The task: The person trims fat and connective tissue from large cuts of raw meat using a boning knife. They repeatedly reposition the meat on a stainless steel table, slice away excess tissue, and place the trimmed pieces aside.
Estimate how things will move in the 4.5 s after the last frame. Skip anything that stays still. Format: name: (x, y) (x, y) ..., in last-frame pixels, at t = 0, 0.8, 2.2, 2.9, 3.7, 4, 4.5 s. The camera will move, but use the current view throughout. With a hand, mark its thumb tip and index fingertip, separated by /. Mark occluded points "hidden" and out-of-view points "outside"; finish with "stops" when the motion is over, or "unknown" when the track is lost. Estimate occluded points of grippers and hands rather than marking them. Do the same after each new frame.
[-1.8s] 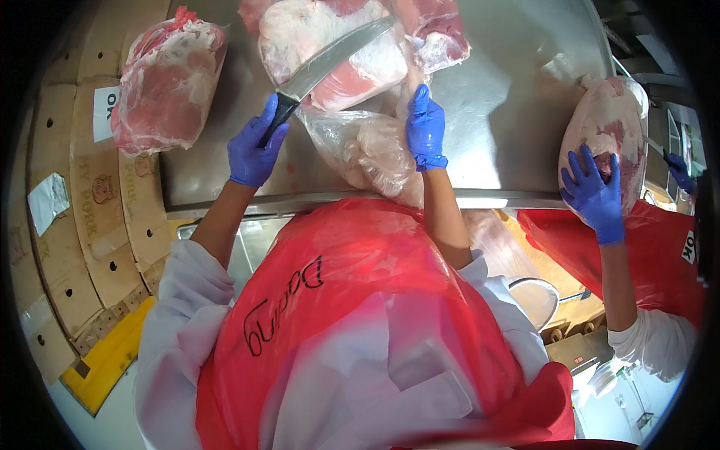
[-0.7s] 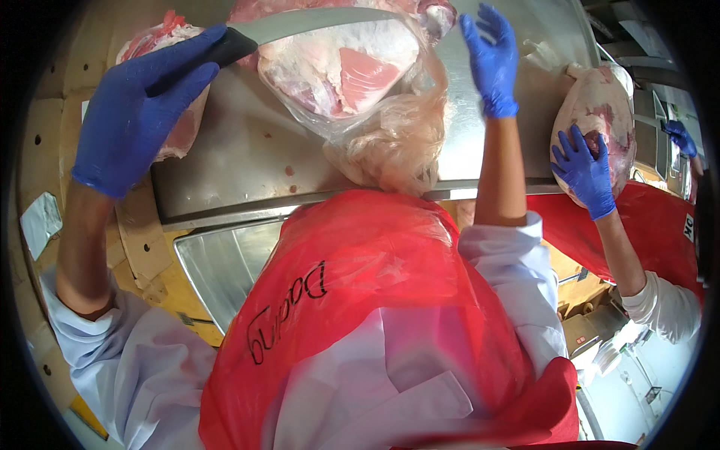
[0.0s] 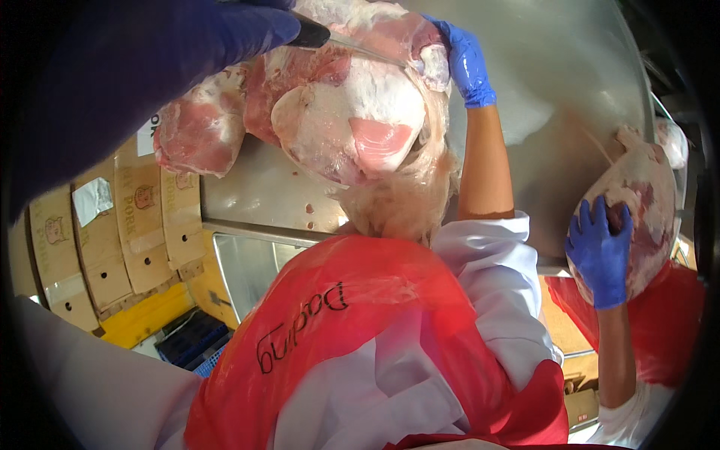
large black-handled knife: (321, 36) (295, 100) (307, 113) (320, 111) (347, 161) (316, 164) (278, 148)
large pork leg with white fat: (343, 90) (340, 101) (333, 101) (337, 104) (337, 104) (378, 126) (386, 127)
clear plastic bag: (399, 193) (399, 193) (399, 193) (395, 199) (416, 212) (437, 223) (458, 214)
left hand: (242, 104)/(258, 51) (239, 147)/(248, 106) (264, 157)/(265, 122) (284, 146)/(279, 118) (301, 197)/(303, 160) (260, 208)/(264, 179) (230, 183)/(234, 151)
right hand: (448, 26)/(425, 20) (445, 34)/(420, 40) (429, 74)/(445, 46) (423, 122)/(434, 119) (466, 164)/(463, 163) (501, 169)/(492, 165) (516, 142)/(513, 142)

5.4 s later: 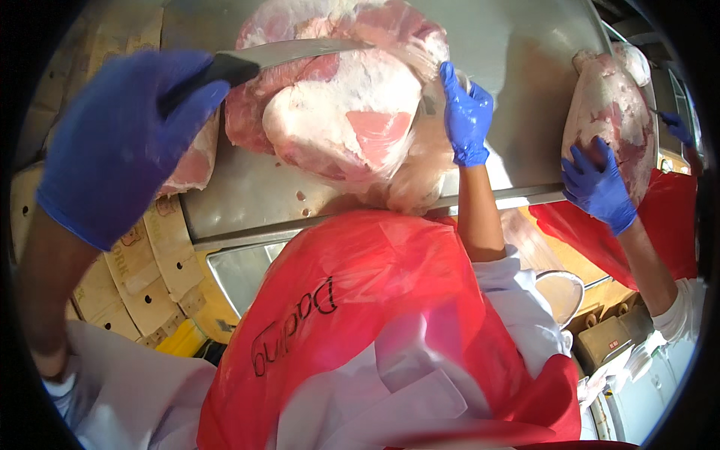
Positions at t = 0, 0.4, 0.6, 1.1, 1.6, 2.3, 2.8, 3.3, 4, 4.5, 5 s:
large black-handled knife: (268, 55) (256, 97) (267, 101) (280, 38) (275, 63) (294, 113) (309, 118) (306, 142) (268, 170) (326, 153) (341, 177)
large pork leg with white fat: (335, 88) (335, 88) (335, 88) (335, 88) (335, 88) (335, 88) (388, 146) (397, 278) (382, 189) (392, 163) (383, 148)
clear plastic bag: (422, 163) (409, 175) (408, 178) (424, 171) (414, 180) (417, 185) (457, 241) (472, 349) (498, 232) (490, 237) (476, 243)
left hand: (192, 93)/(194, 54) (213, 156)/(204, 120) (232, 160)/(223, 127) (206, 88)/(224, 52) (212, 115)/(216, 83) (263, 170)/(245, 142) (253, 183)/(237, 144) (240, 201)/(233, 169) (197, 245)/(189, 208) (232, 225)/(225, 183) (265, 262)/(250, 224)
right hand: (446, 65)/(445, 93) (447, 69)/(439, 93) (446, 71)/(438, 93) (474, 82)/(466, 98) (452, 86)/(441, 105) (458, 94)/(449, 109) (504, 120)/(492, 143) (569, 167)/(548, 184) (558, 168)/(541, 183) (491, 138)/(488, 115) (463, 171)/(452, 146)

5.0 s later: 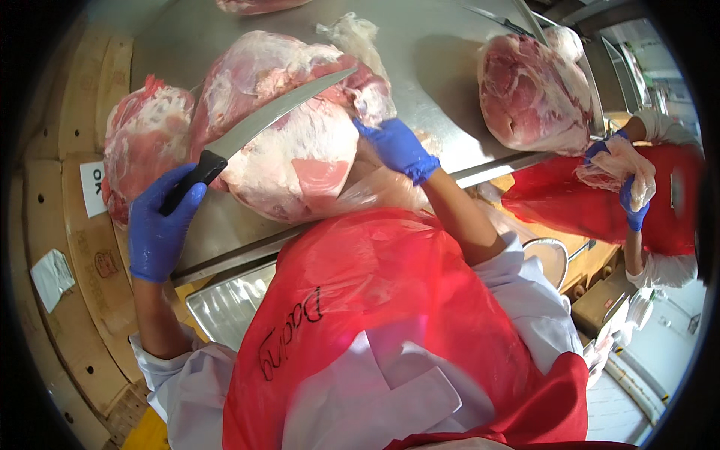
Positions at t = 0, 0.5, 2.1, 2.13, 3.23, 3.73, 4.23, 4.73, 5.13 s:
large black-handled knife: (250, 127) (236, 133) (266, 51) (267, 50) (288, 85) (281, 116) (253, 99) (251, 124) (271, 145)
large pork leg with white fat: (290, 124) (309, 139) (307, 111) (309, 111) (299, 117) (299, 120) (298, 107) (279, 113) (286, 113)
clear plastic bag: (382, 186) (389, 202) (399, 183) (400, 182) (383, 181) (382, 185) (379, 175) (359, 184) (355, 184)
left hand: (198, 189)/(192, 168) (188, 208)/(181, 189) (182, 49)/(191, 26) (183, 45)/(190, 24) (247, 127)/(235, 93) (255, 175)/(241, 134) (203, 156)/(194, 118) (217, 180)/(207, 144) (254, 197)/(233, 164)
right hand: (363, 136)/(349, 119) (372, 161)/(357, 149) (396, 113)/(398, 124) (398, 111)/(398, 124) (396, 92)/(384, 114) (398, 84)/(385, 108) (398, 88)/(391, 112) (372, 101)/(368, 125) (378, 101)/(378, 124)

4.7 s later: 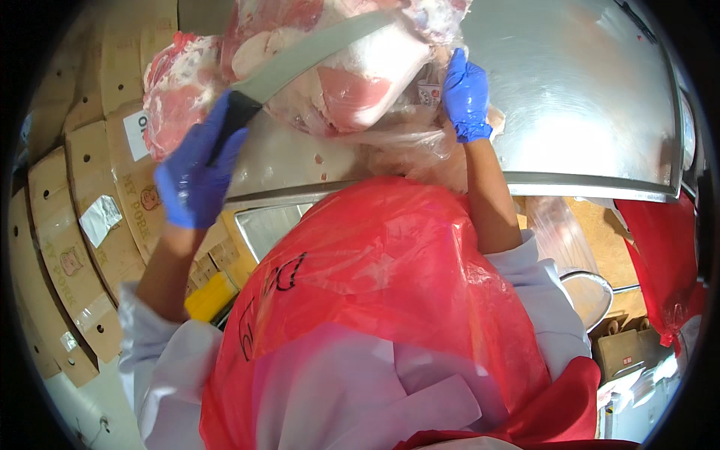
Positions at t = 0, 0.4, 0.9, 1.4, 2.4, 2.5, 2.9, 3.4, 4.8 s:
large black-handled knife: (281, 70) (319, 85) (361, 101) (331, 160) (328, 162) (318, 159) (202, 107) (190, 51) (200, 93)
large pork leg with white fat: (338, 47) (345, 47) (303, 51) (303, 51) (303, 51) (303, 51) (303, 51) (282, 52) (284, 49)
clear plastic bag: (419, 144) (414, 142) (382, 131) stops
left hand: (240, 133)/(226, 97) (296, 138)/(273, 104) (343, 159)/(328, 146) (312, 207)/(300, 195) (300, 207)/(287, 192) (287, 209)/(272, 192) (185, 165)/(172, 133) (147, 99)/(155, 64) (172, 155)/(169, 122)
right hand: (454, 49)/(446, 75) (462, 51)/(460, 76) (481, 58)/(488, 64) (336, 51)/(329, 29) outside outside outside outside outside

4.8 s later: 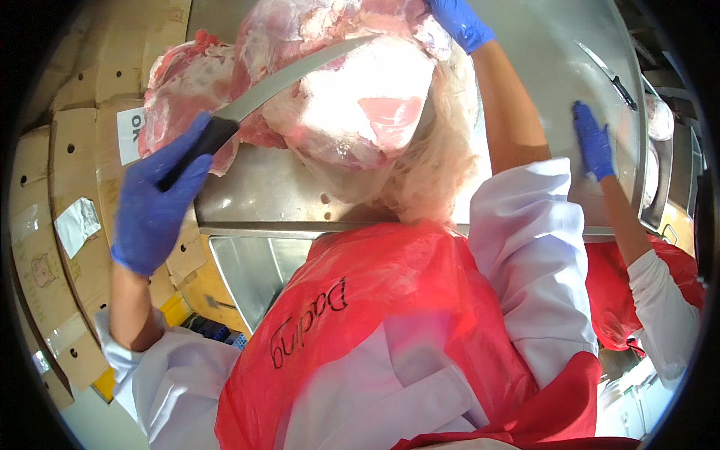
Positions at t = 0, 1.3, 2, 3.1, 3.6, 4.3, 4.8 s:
large black-handled knife: (257, 96) (276, 70) (311, 118) (253, 45) (276, 41) (294, 46) (307, 75)
large pork leg with white fat: (335, 73) (330, 103) (343, 96) (342, 84) (337, 85) (331, 89) (341, 90)
left hand: (208, 163)/(207, 121) (209, 151)/(222, 90) (282, 185)/(269, 145) (169, 66)/(194, 19) (181, 90)/(202, 37) (198, 80)/(219, 26) (248, 138)/(258, 77)
right hand: outside (417, 9)/(406, 17) (444, 5)/(429, 14) (443, 29)/(427, 28) (440, 34)/(426, 33) (432, 41)/(421, 38) (451, 18)/(436, 16)

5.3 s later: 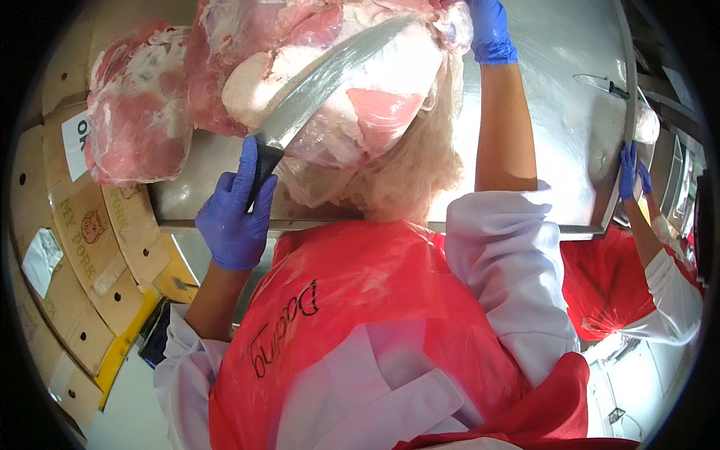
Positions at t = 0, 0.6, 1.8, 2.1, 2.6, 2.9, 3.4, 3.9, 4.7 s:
large black-handled knife: (306, 98) (234, 112) (284, 74) (275, 87) (266, 118) (272, 124) (272, 125) (257, 123) (242, 131)
large pork leg with white fat: (324, 67) (322, 66) (323, 67) (318, 65) (297, 69) (304, 51) stops
left hand: (265, 182)/(248, 140) (185, 202)/(168, 151) (234, 143)/(222, 105) (253, 168)/(235, 134) (248, 201)/(234, 173) (256, 203)/(241, 175) (254, 200)/(236, 169) (232, 200)/(215, 168) (230, 215)/(217, 192)
right hand: outside outside (487, 18)/outside (517, 22)/(506, 6) (438, 24)/(441, 1) (437, 18)/(424, 0) (433, 3)/outside (457, 16)/(448, 5) (473, 122)/(481, 101)

